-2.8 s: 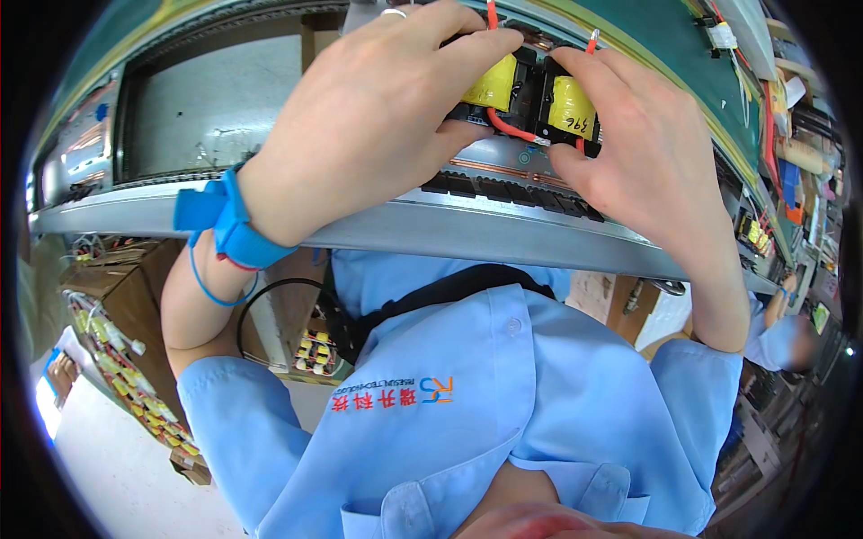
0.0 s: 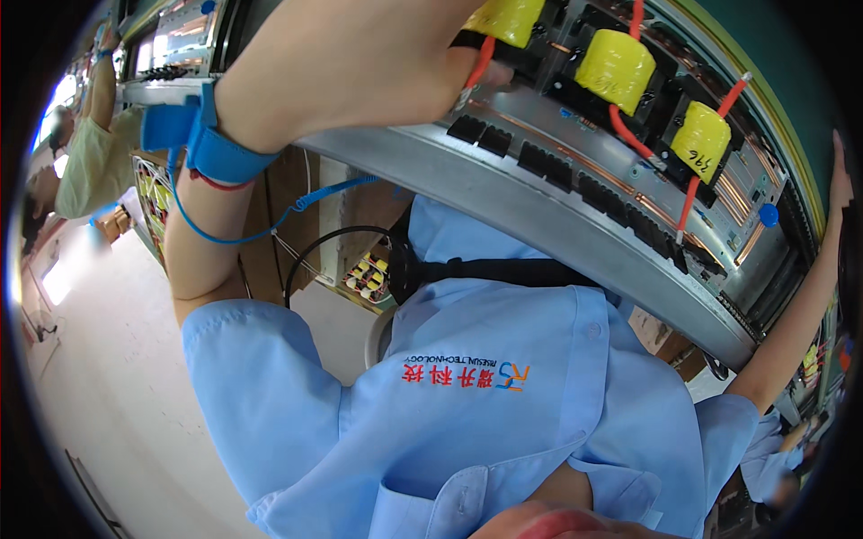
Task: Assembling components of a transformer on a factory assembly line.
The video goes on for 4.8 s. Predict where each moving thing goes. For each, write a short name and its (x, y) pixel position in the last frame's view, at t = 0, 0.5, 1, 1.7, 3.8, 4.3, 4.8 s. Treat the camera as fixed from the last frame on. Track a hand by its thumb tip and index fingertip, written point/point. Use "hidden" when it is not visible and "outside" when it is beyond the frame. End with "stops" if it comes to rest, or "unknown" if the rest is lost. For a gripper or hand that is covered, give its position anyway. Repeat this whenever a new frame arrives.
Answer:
white-taped transformer with white wires: hidden hidden hidden hidden (734, 193) (758, 221) (744, 223)
yellow transformer with red leads: (507, 18) (515, 37) (505, 19) (501, 24) (485, 12) stops
left hand: (543, 76)/outside (456, 55)/outside (505, 81)/outside (418, 55)/outside (253, 85)/(257, 46) (441, 45)/outside (449, 40)/outside

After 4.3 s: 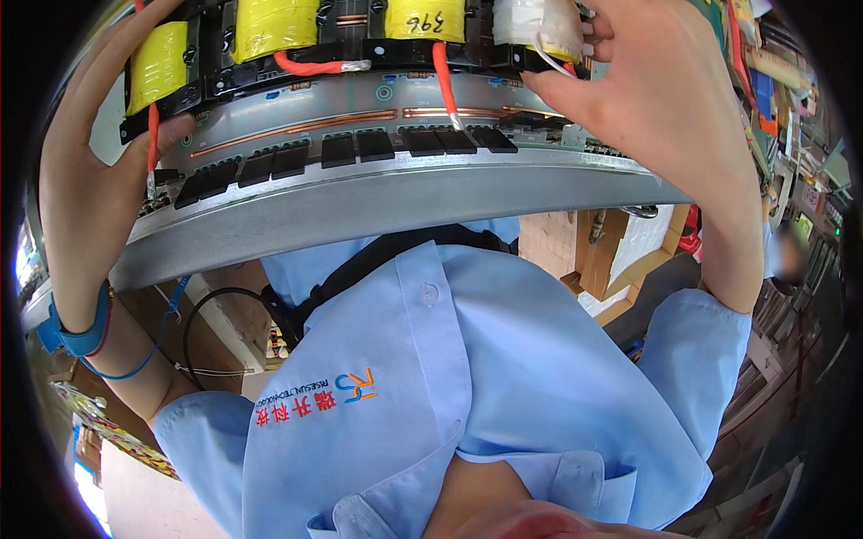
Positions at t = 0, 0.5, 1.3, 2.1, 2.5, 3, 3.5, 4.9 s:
white-taped transformer with white wires: (537, 24) (532, 46) (540, 29) (540, 29) hidden hidden hidden (527, 25)
left hand: (158, 124)/(162, 25) (158, 116)/(171, 9) (159, 133)/(172, 6) (163, 186)/(151, 137) (169, 171)/(138, 123) (156, 44)/(143, 6) (322, 93)/(289, 56) (400, 1)/outside
right hand: (547, 74)/outside (536, 66)/(533, 7) (564, 106)/(576, 96) unknown

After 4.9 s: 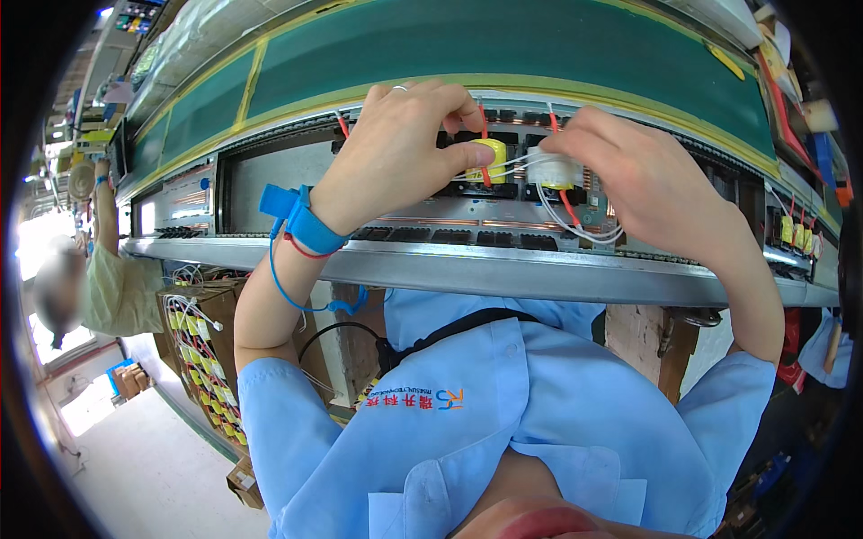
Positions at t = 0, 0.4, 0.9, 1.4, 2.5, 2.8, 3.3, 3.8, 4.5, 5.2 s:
white-taped transformer with white wires: (554, 166) (554, 158) (554, 158) (553, 159) (594, 150) (556, 156) stops
circuit board with copper strips: (479, 199) (479, 199) (479, 199) (479, 199) (479, 199) (479, 199) (477, 173) (632, 189) (682, 208) (735, 224)
left hand: (481, 157)/(464, 131) (479, 155)/(466, 133) (547, 231)/(571, 221) (581, 181)/(571, 86) (577, 204)/(585, 155) (364, 127)/(320, 98) (360, 135)/(359, 142) (573, 172)/(527, 138) (652, 196)/(606, 133) (722, 231)/(674, 166)
right hand: (602, 176)/(560, 154) (611, 120)/(576, 100) (606, 160)/(585, 141) (598, 168)/(584, 144) (645, 131)/(626, 109) (665, 165)/(643, 142) (611, 240)/(581, 227) (539, 305)/(508, 294) (597, 289)/(587, 243) (680, 290)/(685, 249)

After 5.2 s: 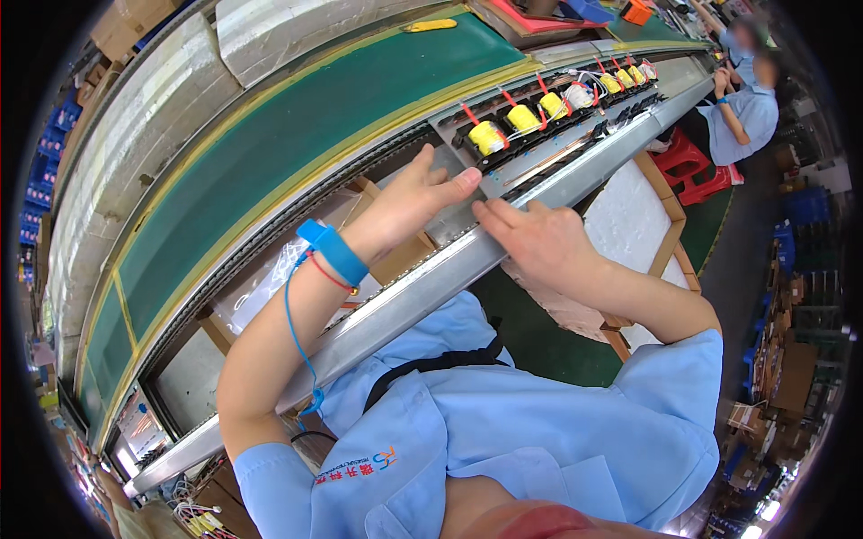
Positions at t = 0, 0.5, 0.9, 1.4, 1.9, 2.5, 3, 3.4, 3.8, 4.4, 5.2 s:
circuit board with copper strips: (533, 141) (581, 110) stops
cardboard tray of transformers: (202, 521) (202, 521) (202, 521) (202, 521) (202, 521) (202, 521) outside outside outside outside outside
left hand: (478, 170)/(431, 154) (148, 108)/(157, 84) unknown
right hand: (516, 237)/(489, 206) (478, 204)/(436, 182) (251, 528)/(176, 458) outside/(189, 473) outside/(211, 495) (196, 491)/(175, 462) (190, 492)/(200, 464) (194, 493)/(199, 469) (207, 487)/(205, 480) (201, 485)/(205, 479) (222, 495)/(203, 473)

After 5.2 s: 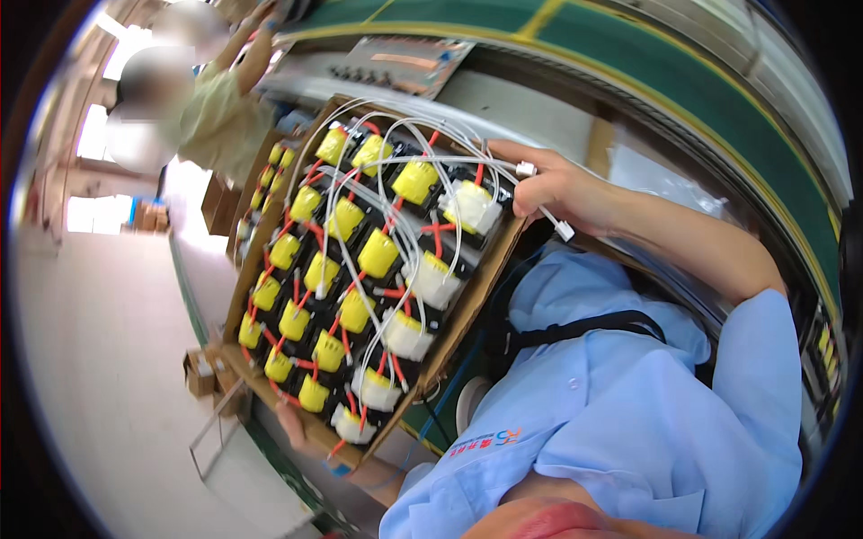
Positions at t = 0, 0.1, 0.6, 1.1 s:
cardboard tray of transformers: (361, 269) (373, 265) (448, 228) (624, 167)
right hand: (518, 204)/(478, 155) (535, 226)/(496, 165) (580, 356)/(617, 298) (630, 335)/(666, 306)

